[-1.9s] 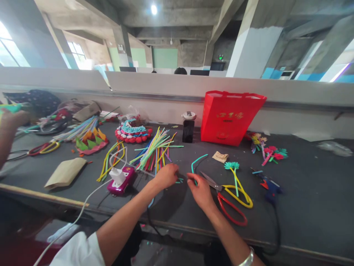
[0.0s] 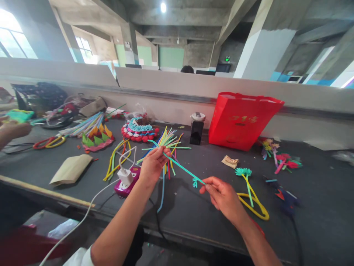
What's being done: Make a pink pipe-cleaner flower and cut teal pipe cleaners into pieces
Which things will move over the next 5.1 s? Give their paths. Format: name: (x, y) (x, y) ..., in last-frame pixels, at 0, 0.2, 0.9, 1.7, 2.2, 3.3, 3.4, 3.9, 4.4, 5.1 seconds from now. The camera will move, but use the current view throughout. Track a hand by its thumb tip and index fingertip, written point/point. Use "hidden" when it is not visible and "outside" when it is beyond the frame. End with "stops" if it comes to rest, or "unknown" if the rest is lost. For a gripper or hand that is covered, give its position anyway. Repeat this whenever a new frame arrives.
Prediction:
teal pipe cleaner: (178, 164) (181, 167) (190, 174) (203, 167) hidden (191, 174) (190, 174) (159, 190) (171, 190) (169, 192)
scissors with red and yellow handles: (242, 203) (242, 203) (242, 203) (242, 203) (242, 203) (234, 197) (233, 197) (235, 200) (250, 201) (222, 229)
left hand: (164, 148)/(166, 148) (161, 148)/(163, 148) (161, 152)/(161, 155) (171, 151)/(168, 161) (159, 148)/(161, 155) (190, 178)/(189, 180) (191, 178)/(189, 178) (196, 181)/(194, 182) (198, 191)/(202, 193) (202, 191)/(201, 195)
right hand: (204, 184)/(201, 186) (208, 187)/(205, 190) (225, 186)/(223, 189) (241, 181)/(237, 181) unknown

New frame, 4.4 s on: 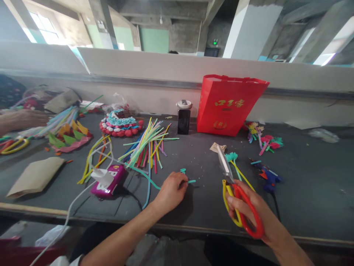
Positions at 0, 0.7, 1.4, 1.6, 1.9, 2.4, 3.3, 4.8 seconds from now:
scissors with red and yellow handles: (233, 189) (207, 222) (207, 216) (207, 215) (208, 213) (206, 210) (208, 208) (206, 215)
left hand: (185, 183)/(189, 184) (188, 183)/(188, 187) (190, 194)/(191, 200) (189, 195)/(191, 200) (189, 192)/(189, 196) (189, 193)/(189, 200) (189, 191)/(187, 197) (198, 197)/(190, 193)
right hand: (227, 196)/(223, 183) (204, 254)/(192, 214) (198, 229)/(193, 212) unknown

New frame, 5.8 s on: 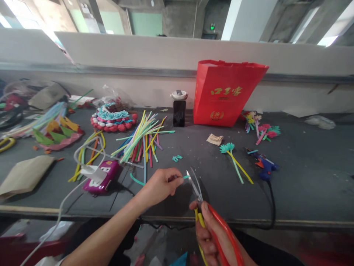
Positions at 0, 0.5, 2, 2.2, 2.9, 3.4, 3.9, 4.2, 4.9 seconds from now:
teal pipe cleaner: (144, 184) (149, 192) (147, 193) (147, 194) (146, 194) (144, 190) (184, 184) (186, 180) (190, 189)
scissors with red and yellow handles: (201, 205) (198, 207) (197, 210) (196, 212) (197, 211) (198, 208) (199, 206) (199, 207) (196, 212)
left hand: (183, 179)/(182, 185) (188, 188)/(185, 195) (184, 190)/(183, 199) (184, 191)/(183, 199) (183, 190)/(182, 199) (184, 189)/(183, 193) (181, 186)/(181, 192) (185, 181)/(182, 188) (187, 192)/(184, 200)
right hand: (202, 204)/(191, 207) (197, 207)/(187, 211) (194, 207)/(186, 214) (191, 210)/(186, 211) (194, 209)/(185, 217) (196, 209)/(188, 213) (198, 205)/(190, 210) (198, 207)/(187, 211) (193, 212)/(185, 212)

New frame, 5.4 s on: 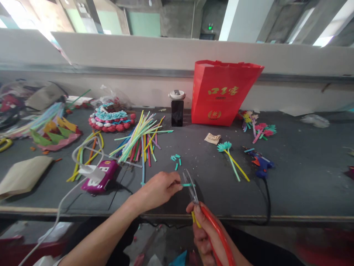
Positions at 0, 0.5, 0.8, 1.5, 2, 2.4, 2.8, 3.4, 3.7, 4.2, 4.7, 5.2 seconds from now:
teal pipe cleaner: (186, 185) (185, 182) (183, 175) (189, 185) (181, 177) (182, 177) (186, 185) (187, 184) (184, 183) (181, 173) (189, 183) (190, 185)
left hand: (181, 186)/(181, 190) (180, 185)/(179, 190) (181, 177)/(179, 185) (186, 186)/(186, 193) (180, 178)/(179, 185) (178, 181)/(179, 187) (182, 188)/(179, 198) (182, 185)/(180, 190) (178, 184)/(176, 192) (179, 176)/(176, 183) (187, 185)/(183, 192) (189, 188)/(185, 193)

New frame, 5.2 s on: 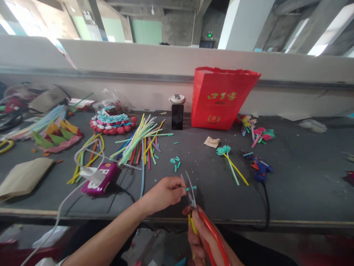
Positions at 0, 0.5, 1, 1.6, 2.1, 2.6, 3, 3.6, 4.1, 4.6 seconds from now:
teal pipe cleaner: (189, 188) (188, 190) (188, 188) (184, 180) (188, 187) (187, 187) (184, 182) (182, 174) (187, 186) (186, 187)
left hand: (188, 191)/(184, 196) (186, 192)/(186, 196) (186, 190)/(184, 194) (182, 183)/(180, 187) (187, 189)/(186, 194) (185, 188)/(183, 194) (181, 183)/(178, 189) (180, 176)/(178, 181) (186, 188)/(184, 192) (185, 190)/(185, 192)

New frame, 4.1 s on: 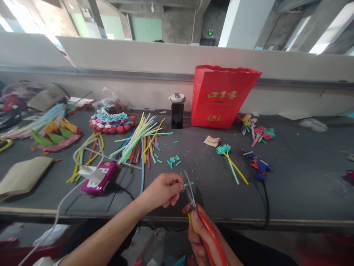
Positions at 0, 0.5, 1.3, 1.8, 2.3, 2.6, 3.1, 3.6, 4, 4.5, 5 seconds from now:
teal pipe cleaner: (187, 185) (186, 186) (187, 186) (182, 176) (187, 187) (186, 188) (185, 188) (185, 186) (180, 170) hidden hidden
scissors with red and yellow handles: (195, 209) (196, 208) (198, 207) (195, 209) (194, 208) (195, 209) (193, 209) (195, 209) (204, 191) (180, 175) (176, 173)
left hand: (185, 187)/(184, 191) (184, 189)/(185, 191) (182, 186)/(180, 193) (179, 178)/(177, 184) (185, 189)/(185, 194) (183, 182)/(184, 190) (185, 191)/(182, 194) (185, 187)/(183, 191) (180, 172)/(180, 174) (161, 159)/(161, 159) (162, 161)/(160, 163)
right hand: (192, 209)/(184, 215) (195, 208)/(186, 211) (196, 206)/(188, 211) (194, 208)/(185, 212) (193, 208)/(185, 214) (192, 208)/(184, 213) (192, 210)/(184, 216) (191, 207)/(185, 214) (197, 191)/(191, 188) (173, 183)/(179, 164) (168, 178)/(175, 161)

